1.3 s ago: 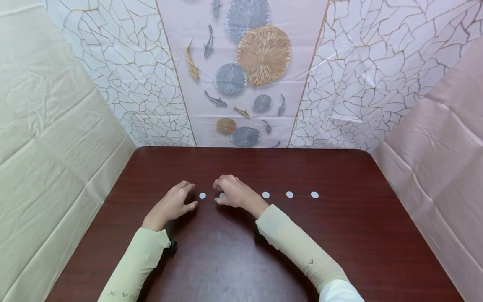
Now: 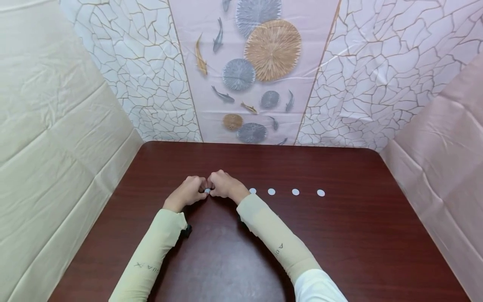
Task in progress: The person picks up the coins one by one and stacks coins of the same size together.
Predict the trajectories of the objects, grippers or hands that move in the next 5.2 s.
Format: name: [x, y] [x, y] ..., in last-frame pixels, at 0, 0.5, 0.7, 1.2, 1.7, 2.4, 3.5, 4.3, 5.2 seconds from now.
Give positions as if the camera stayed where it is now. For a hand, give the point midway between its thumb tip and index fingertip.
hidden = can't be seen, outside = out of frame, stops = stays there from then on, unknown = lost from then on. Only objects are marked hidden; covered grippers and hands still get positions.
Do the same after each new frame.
small silver coin: [208, 191] [208, 193] [209, 195] [212, 203] [220, 213] stops
left hand: [212, 191] [213, 192] [213, 194] [217, 203] [224, 212] stops
right hand: [216, 190] [216, 193] [218, 195] [222, 203] [230, 213] [236, 192] [233, 194] stops

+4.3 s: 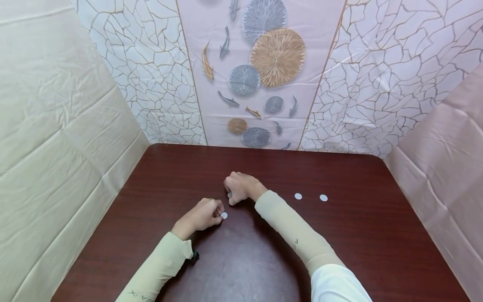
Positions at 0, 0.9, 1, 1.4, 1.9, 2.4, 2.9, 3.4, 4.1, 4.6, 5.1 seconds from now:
small silver coin: [230, 195] [230, 195] [230, 198] [230, 206] [226, 212] stops
right hand: [237, 196] [236, 198] [236, 199] [236, 208] [233, 214] [232, 215] [231, 215] [231, 215] [232, 216] [243, 203] [260, 194]

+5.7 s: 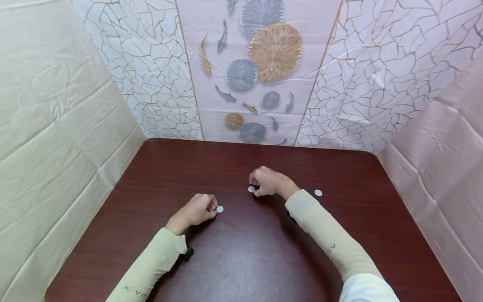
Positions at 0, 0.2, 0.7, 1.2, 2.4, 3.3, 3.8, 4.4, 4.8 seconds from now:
large silver coin: [251, 189] [251, 189] [250, 188] [250, 189] [256, 197] [287, 209] [298, 211] stops
right hand: [257, 188] [257, 188] [256, 189] [257, 190] [265, 196] [296, 207] [305, 211] stops

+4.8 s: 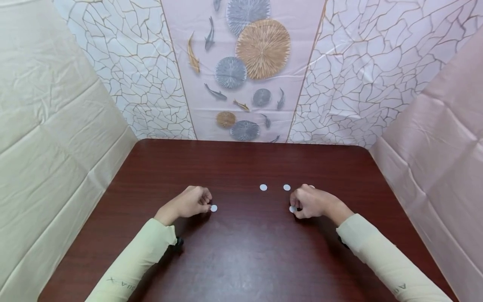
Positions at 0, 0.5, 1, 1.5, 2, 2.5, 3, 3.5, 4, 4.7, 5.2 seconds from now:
large silver coin: [263, 187] [263, 187] [263, 187] [263, 187] [263, 187] [264, 188] [265, 189] [266, 186] [271, 192] [287, 203] [291, 208]
left hand: [216, 203] [240, 183] [259, 184] [267, 186] [266, 187] [267, 187] [266, 189] [269, 187] [274, 193] [289, 205] [293, 210]

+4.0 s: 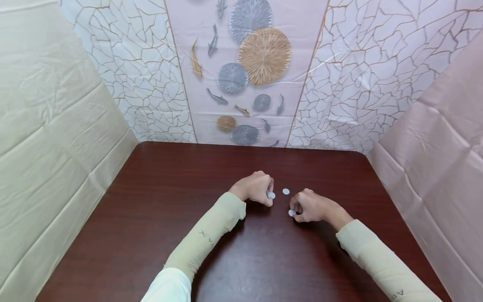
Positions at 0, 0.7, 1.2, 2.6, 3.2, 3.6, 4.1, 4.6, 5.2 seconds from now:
large silver coin: [271, 195] [286, 206] [290, 211] stops
left hand: [274, 196] [288, 208] [292, 213] [293, 212] [293, 211] [287, 205] [276, 194] [283, 189] [290, 190]

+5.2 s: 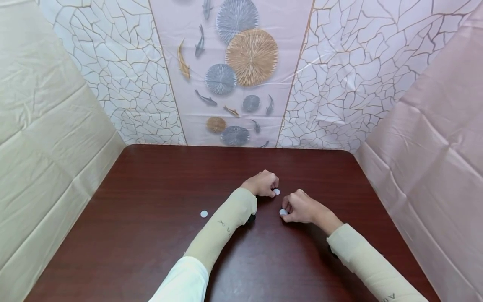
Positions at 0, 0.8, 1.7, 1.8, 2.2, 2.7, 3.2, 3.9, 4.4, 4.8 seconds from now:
silver coin: [276, 191] [276, 191] [278, 193] [279, 193] [280, 193] [279, 194] [272, 193] [255, 195] [246, 203] [244, 212]
left hand: [280, 190] [280, 192] [281, 192] [281, 192] [282, 194] [280, 195] [274, 194] [258, 195] [249, 203] [247, 212]

